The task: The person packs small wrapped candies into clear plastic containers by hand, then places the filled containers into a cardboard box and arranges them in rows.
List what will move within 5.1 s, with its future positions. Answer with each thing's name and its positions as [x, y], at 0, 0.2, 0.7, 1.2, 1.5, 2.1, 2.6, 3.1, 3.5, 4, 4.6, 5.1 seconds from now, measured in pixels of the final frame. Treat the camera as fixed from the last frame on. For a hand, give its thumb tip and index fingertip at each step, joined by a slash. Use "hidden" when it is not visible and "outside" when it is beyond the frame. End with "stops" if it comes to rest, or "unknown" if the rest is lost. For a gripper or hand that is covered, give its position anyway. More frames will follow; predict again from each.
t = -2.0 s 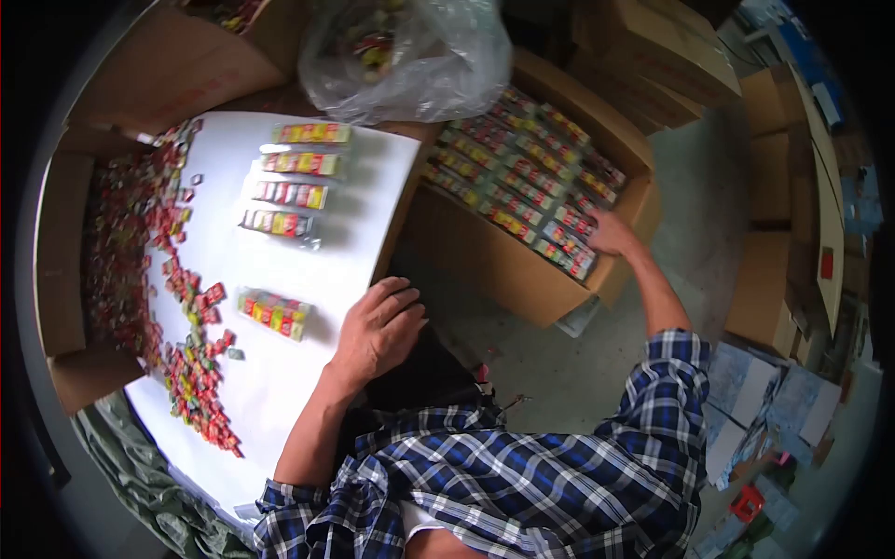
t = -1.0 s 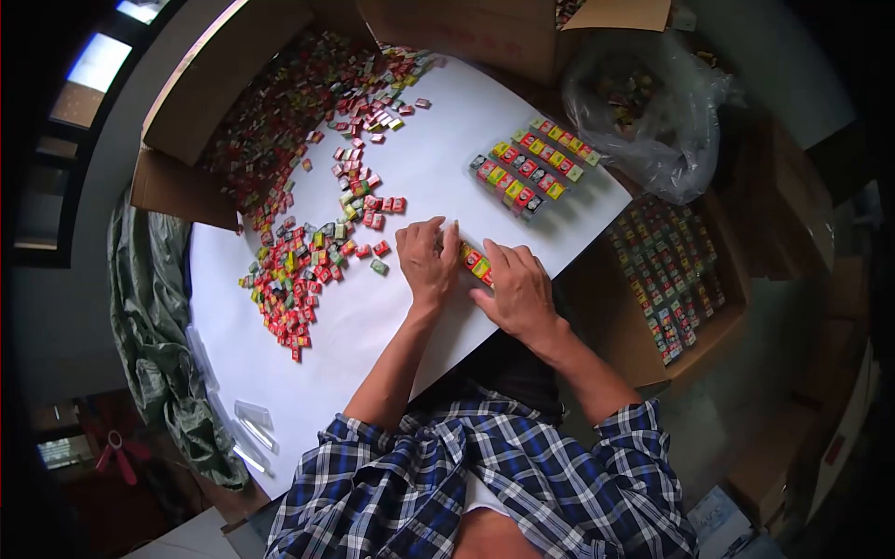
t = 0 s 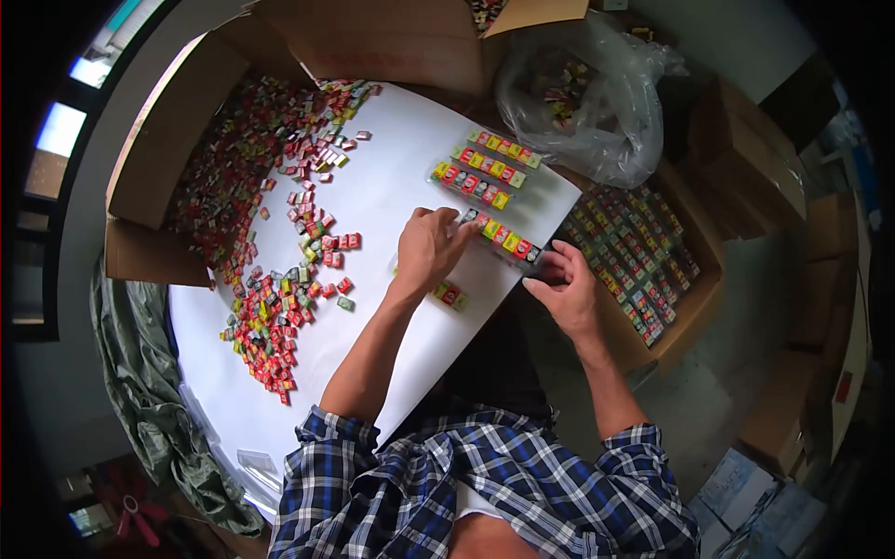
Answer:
stack of clear candy-filled containers: [503, 239] [530, 253] [538, 265] [684, 282] [673, 286] [664, 287] [666, 287] [665, 289] [662, 297] stops
stack of clear candy-filled containers: [471, 184] [471, 184] [471, 184] [471, 184] [471, 184] [471, 184] [471, 184] [471, 184] [471, 184] [471, 184] [507, 224] [536, 240]
left hand: [475, 226]/[454, 222] [507, 238]/[482, 229] [524, 259]/[506, 242] [538, 296]/[547, 282] [538, 294]/[548, 281] unknown
right hand: [529, 278]/[551, 243] [534, 286]/[554, 235] [542, 285]/[553, 259] [683, 295]/[693, 278] [676, 300]/[680, 281] [668, 299]/[668, 275] [669, 294]/[671, 276] [666, 296]/[670, 280] [668, 289]/[673, 270] [645, 286]/[650, 264] [540, 260]/[565, 211] [543, 268]/[551, 235]

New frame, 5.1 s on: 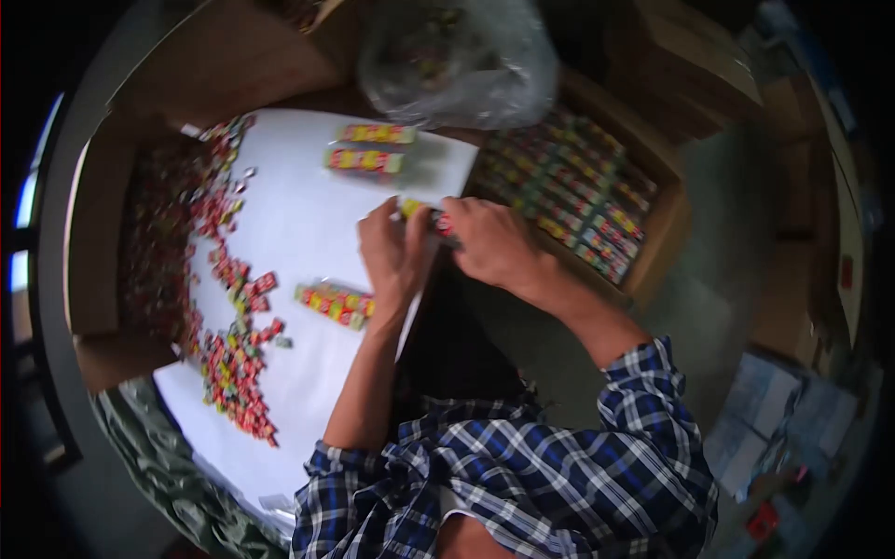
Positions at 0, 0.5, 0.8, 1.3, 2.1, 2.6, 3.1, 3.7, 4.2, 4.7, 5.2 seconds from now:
stack of clear candy-filled containers: [434, 221] [640, 197] [646, 200] [651, 198] [639, 255] [611, 325] [563, 347] [640, 348] [655, 368] [660, 354] [659, 350]
left hand: [418, 211]/[393, 200] [450, 238]/[443, 216] [445, 239]/[444, 220] [443, 241]/[445, 220] [440, 245]/[441, 218] [441, 242]/[443, 220] [448, 246]/[451, 222] [544, 246]/[556, 223] [653, 210]/[646, 183] [636, 210]/[632, 186] [630, 220]/[625, 194]
right hand: [454, 246]/[450, 208] [638, 220]/[645, 193] [660, 218]/[659, 199] [659, 217]/[662, 197] [636, 278]/[650, 247] [603, 347]/[626, 319] [563, 364]/[579, 339] [631, 363]/[649, 346] [649, 385]/[661, 368] [656, 373]/[665, 359] [655, 368]/[664, 352]

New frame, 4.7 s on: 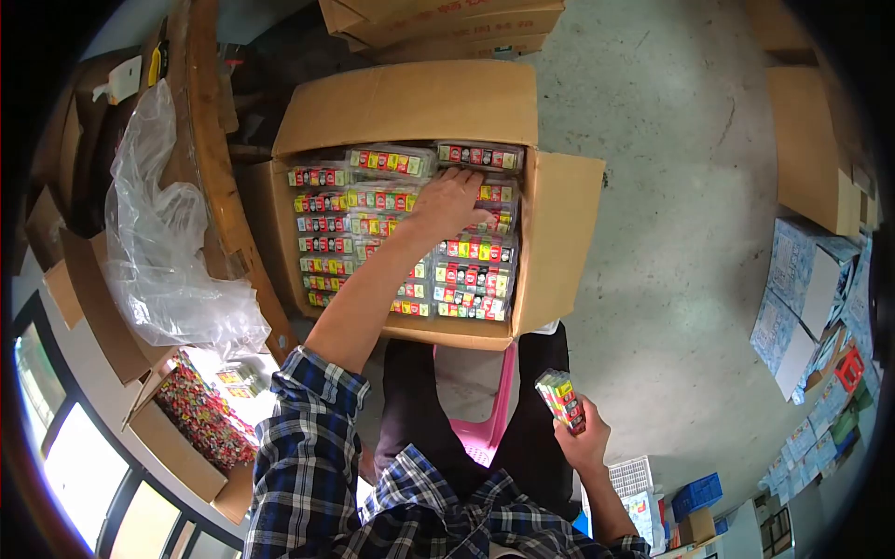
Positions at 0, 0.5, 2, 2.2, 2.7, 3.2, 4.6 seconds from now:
stack of clear candy-filled containers: [562, 400] [562, 395] hidden [564, 396] [597, 395] [615, 396] [667, 185]
left hand: [489, 218]/[474, 178] [492, 228]/[480, 183] [515, 208]/[504, 179] unknown

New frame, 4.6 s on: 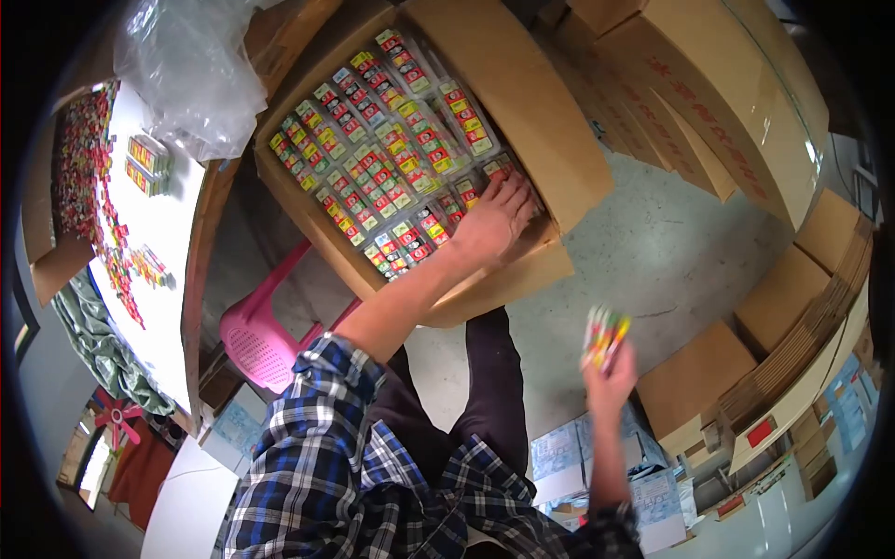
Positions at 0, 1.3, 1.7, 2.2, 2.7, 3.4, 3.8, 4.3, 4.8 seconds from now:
stack of clear candy-filled containers: [606, 340] hidden hidden hidden hidden [604, 323] [598, 280] [569, 264] [569, 267]
left hand: [523, 218]/[528, 192] [490, 299]/[504, 277] [490, 299]/[506, 278] [490, 298]/[508, 277] [507, 342]/[524, 321] [622, 331]/[614, 310] [608, 281]/[601, 265] [576, 265]/[574, 254] [578, 266]/[574, 256]
right hand: [589, 351]/[606, 333] [538, 198]/[533, 185] [544, 210]/[543, 196] [538, 209]/[545, 193] [567, 212]/[583, 198] [597, 340]/[620, 320] [622, 269]/[622, 251] [543, 213]/[532, 209] [563, 163]/[561, 159]

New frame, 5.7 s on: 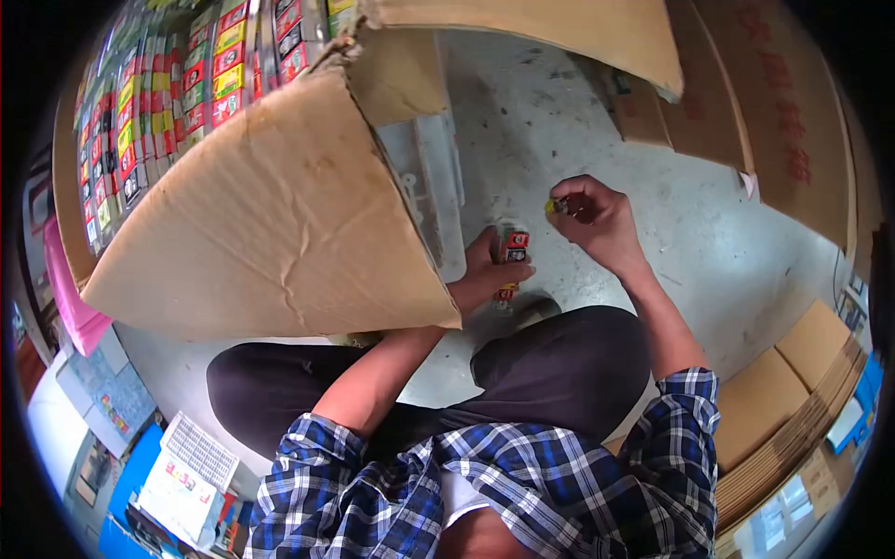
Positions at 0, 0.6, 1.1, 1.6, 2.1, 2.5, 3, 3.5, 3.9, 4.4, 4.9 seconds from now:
stack of clear candy-filled containers: [512, 263] [534, 253] [534, 250] [535, 245] [530, 238] [531, 230] [526, 220] [538, 219] [545, 229] [542, 272] [544, 274]
small yellow wrapped candy: [554, 207] [536, 238] [552, 226] [528, 239] [522, 232] [535, 209] [525, 197] [538, 196] [552, 208] [564, 262] [571, 270]
small black wrapped candy: [572, 208] [565, 216] [577, 208] [560, 214] [558, 207] [570, 197] [558, 268] [550, 271] [552, 279] [544, 315] [546, 317]
left hand: [528, 269]/[518, 242] [551, 246]/[549, 211] [533, 209]/[548, 201] [520, 199]/[539, 201] [523, 199]/[534, 195] [529, 205]/[532, 194] [527, 197]/[517, 183] [541, 184]/[527, 179] [549, 195]/[535, 183] [553, 254]/[542, 235] [562, 268]/[553, 241]
right hand: [557, 206]/[559, 192] [556, 229]/[554, 203] [563, 226]/[567, 196] [556, 225]/[552, 198] [554, 219]/[550, 190] [568, 213]/[564, 183] [561, 270]/[558, 255] [556, 271]/[567, 267] [573, 264]/[582, 259] [561, 280]/[562, 269] [563, 280]/[563, 275]

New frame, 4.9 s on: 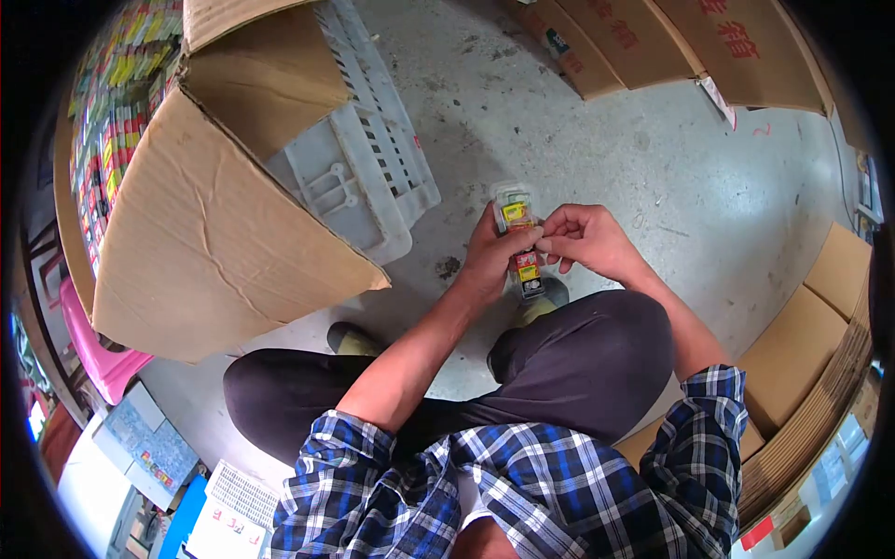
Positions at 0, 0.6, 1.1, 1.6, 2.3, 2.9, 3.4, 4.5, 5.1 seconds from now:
stack of clear candy-filled containers: [522, 243] [505, 296] [495, 398] outside hidden hidden hidden hidden hidden
small yellow wrapped candy: [515, 212] [507, 271] [496, 383] outside hidden hidden hidden hidden hidden
small black wrapped candy: [533, 286] [502, 335] [484, 450] outside hidden hidden hidden hidden hidden
left hand: [537, 231]/[525, 209] [519, 289]/[515, 262] [516, 414]/[517, 362] outside unknown
right hand: [542, 244]/[542, 239] [557, 258]/[556, 257] [571, 330]/[570, 326] [583, 533]/[578, 518] unknown

